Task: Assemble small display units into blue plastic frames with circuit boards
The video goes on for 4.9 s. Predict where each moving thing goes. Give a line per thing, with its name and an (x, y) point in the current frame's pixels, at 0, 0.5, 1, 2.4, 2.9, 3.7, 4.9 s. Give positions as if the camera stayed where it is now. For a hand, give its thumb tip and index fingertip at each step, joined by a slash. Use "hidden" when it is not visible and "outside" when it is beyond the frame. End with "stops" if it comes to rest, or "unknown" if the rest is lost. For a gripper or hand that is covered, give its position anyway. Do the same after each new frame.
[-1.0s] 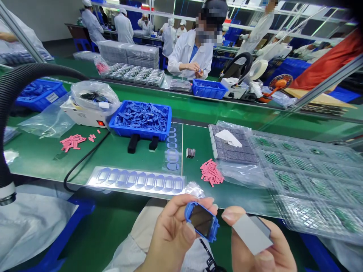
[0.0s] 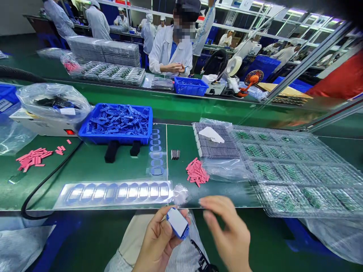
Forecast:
blue plastic frame with dark display: (178, 224) (171, 224) (172, 231) (173, 231) (172, 237) (159, 246) (129, 190)
white rectangular backing panel: (178, 222) (171, 224) (172, 229) (173, 229) (172, 237) (159, 246) hidden
small pink connector strip: hidden (199, 199) (189, 234) (182, 237) (183, 240) hidden hidden
left hand: (173, 218)/(176, 206) (164, 220)/(172, 207) (163, 227)/(173, 212) (165, 233)/(169, 213) (162, 246)/(164, 217) (162, 265)/(175, 253) (126, 187)/(131, 183)
right hand: (203, 208)/(197, 203) (202, 201)/(200, 201) (199, 227)/(191, 235) (181, 249)/(184, 222) (183, 251)/(180, 227) (166, 257)/(163, 240) (161, 206)/(154, 200)

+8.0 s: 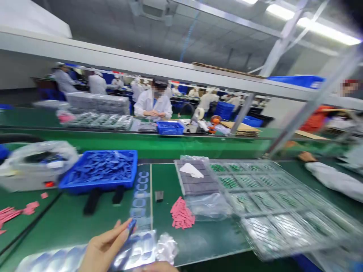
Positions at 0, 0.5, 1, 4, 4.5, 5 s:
blue plastic frame with dark display: (132, 225) outside hidden outside outside outside

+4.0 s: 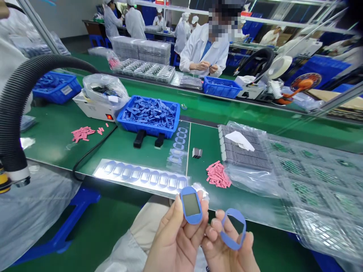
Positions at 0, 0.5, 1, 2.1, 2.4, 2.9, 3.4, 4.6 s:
blue plastic frame with dark display: (191, 206) (177, 197) (178, 196) (192, 206) (192, 199) (196, 202) (199, 211) (199, 226)
left hand: (181, 198)/(193, 192) (172, 199)/(180, 188) (174, 198)/(181, 188) (183, 210)/(194, 201) (205, 214)/(199, 193) (187, 198)/(200, 196) (192, 213)/(197, 210) (196, 228)/(203, 219)

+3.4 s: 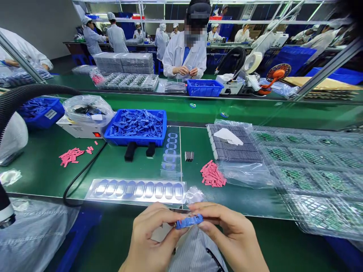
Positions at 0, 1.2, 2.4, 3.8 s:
blue plastic frame with dark display: (189, 221) (191, 238) (200, 217) (155, 238)
white rectangular backing panel: hidden (192, 231) (202, 217) (155, 234)
left hand: (185, 224)/(188, 221) (189, 240)/(194, 229) (176, 219)/(179, 221) (151, 225)/(161, 215)
right hand: (197, 221)/(193, 218) (203, 232)/(194, 230) (204, 210)/(203, 208) unknown

